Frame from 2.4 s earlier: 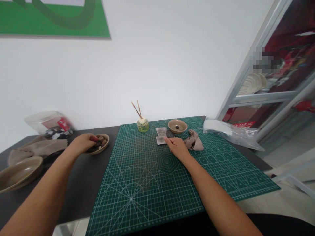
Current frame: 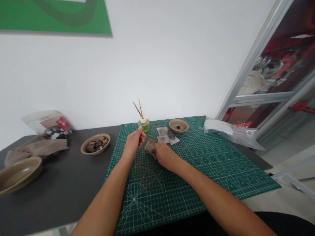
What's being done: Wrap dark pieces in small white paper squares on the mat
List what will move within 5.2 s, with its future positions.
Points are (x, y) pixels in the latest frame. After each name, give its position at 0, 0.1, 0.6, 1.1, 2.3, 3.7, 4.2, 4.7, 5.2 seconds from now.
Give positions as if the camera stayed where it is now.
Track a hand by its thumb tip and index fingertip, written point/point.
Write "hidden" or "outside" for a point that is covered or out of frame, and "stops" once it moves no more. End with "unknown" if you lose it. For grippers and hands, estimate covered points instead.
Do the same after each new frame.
small dark piece: hidden hidden hidden hidden (158, 146) (168, 136) (175, 135) (160, 146) (160, 148)
crumpled beige cloth: (151, 147) (156, 143) (167, 141) (165, 143) (167, 140) (201, 135) stops
smudged white paper square: (163, 140) (163, 140) (163, 140) (163, 140) (163, 140) (163, 140) (167, 142) (157, 148) (157, 150)
left hand: (144, 126)/(145, 136) (147, 128)/(148, 137) (162, 140)/(159, 144) (160, 142)/(161, 143) (162, 145)/(165, 144) (160, 140)/(160, 141) (162, 149)/(166, 143) (158, 153)/(157, 145) (158, 154)/(158, 146)
right hand: (156, 151)/(154, 152) (159, 144)/(156, 146) (165, 134)/(164, 137) (165, 137)/(163, 139) (168, 136)/(167, 138) (169, 137)/(167, 136) (176, 133)/(175, 133) (160, 146)/(159, 147) (162, 151)/(158, 148)

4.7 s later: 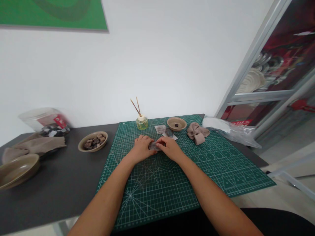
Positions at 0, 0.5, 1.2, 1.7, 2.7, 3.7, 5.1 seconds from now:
small dark piece: (157, 144) (157, 146) (159, 147) (155, 147) (158, 149) (162, 150) (161, 147)
right hand: (157, 145)/(156, 145) (159, 149)/(155, 146) (158, 151)/(156, 149) (158, 149)/(155, 148) (159, 152)/(156, 150) (162, 154)/(159, 152) (161, 151)/(158, 149)

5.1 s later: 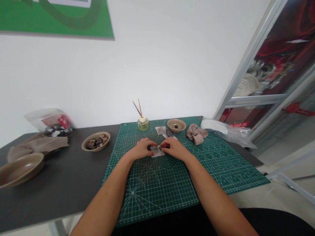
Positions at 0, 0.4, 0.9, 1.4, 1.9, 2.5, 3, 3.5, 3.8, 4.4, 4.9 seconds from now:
small dark piece: (161, 147) (161, 148) (158, 150) (158, 148) (163, 147) (157, 149) (162, 149) (158, 151) (159, 152) (154, 152) (156, 153)
right hand: (161, 151)/(159, 149) (161, 152)/(159, 150) (160, 153)/(157, 151) (161, 151)/(158, 149) (162, 151)/(161, 149) (159, 152)/(158, 150) (162, 152)/(160, 150) (159, 156)/(156, 155) (157, 156)/(156, 155) stops

